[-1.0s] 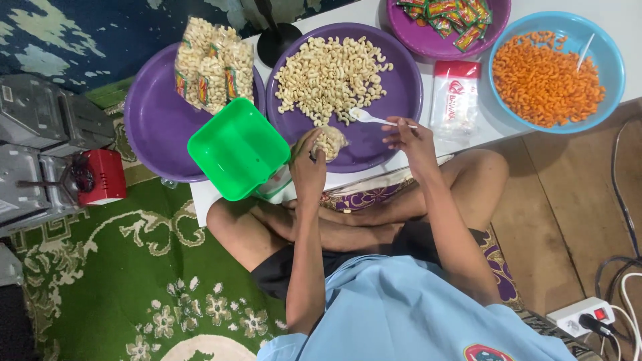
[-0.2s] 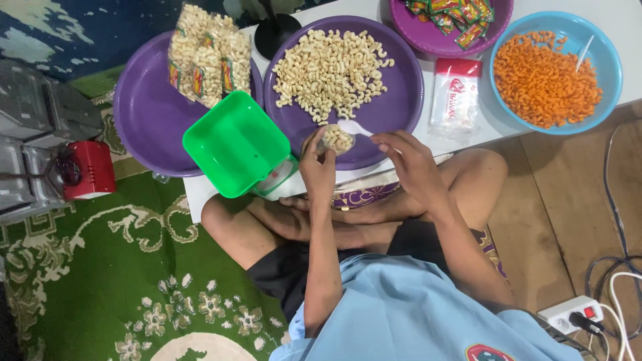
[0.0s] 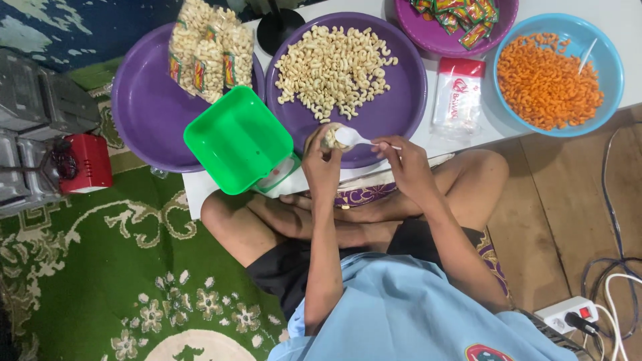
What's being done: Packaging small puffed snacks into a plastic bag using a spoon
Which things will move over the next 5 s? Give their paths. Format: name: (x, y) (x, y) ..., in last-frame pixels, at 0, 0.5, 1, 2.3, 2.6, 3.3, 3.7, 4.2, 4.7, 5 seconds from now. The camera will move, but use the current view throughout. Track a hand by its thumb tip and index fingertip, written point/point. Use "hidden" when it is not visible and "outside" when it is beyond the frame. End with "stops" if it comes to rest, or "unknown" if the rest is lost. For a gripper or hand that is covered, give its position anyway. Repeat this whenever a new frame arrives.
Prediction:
white plastic spoon: (361, 140) (355, 140) (348, 142) (381, 95) (381, 98) (356, 138) (352, 141) (393, 121) (366, 87) (369, 94)
right hand: (382, 143)/(373, 141) (379, 138)/(369, 145) (371, 140)/(361, 140) (402, 97)/(391, 96) (405, 101)/(394, 99) (378, 137)/(368, 139) (376, 138)/(365, 139) (419, 106)/(408, 111) (382, 84)/(373, 84) (391, 92)/(382, 93)

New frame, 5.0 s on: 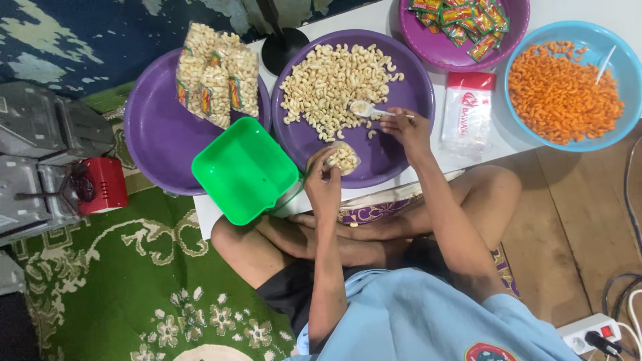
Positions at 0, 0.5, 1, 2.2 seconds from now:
white plastic spoon: (375, 111) (387, 114) (388, 119) (373, 144)
right hand: (398, 109)/(388, 110) (409, 113)/(399, 113) (411, 118)/(402, 117) (400, 145)/(389, 145)

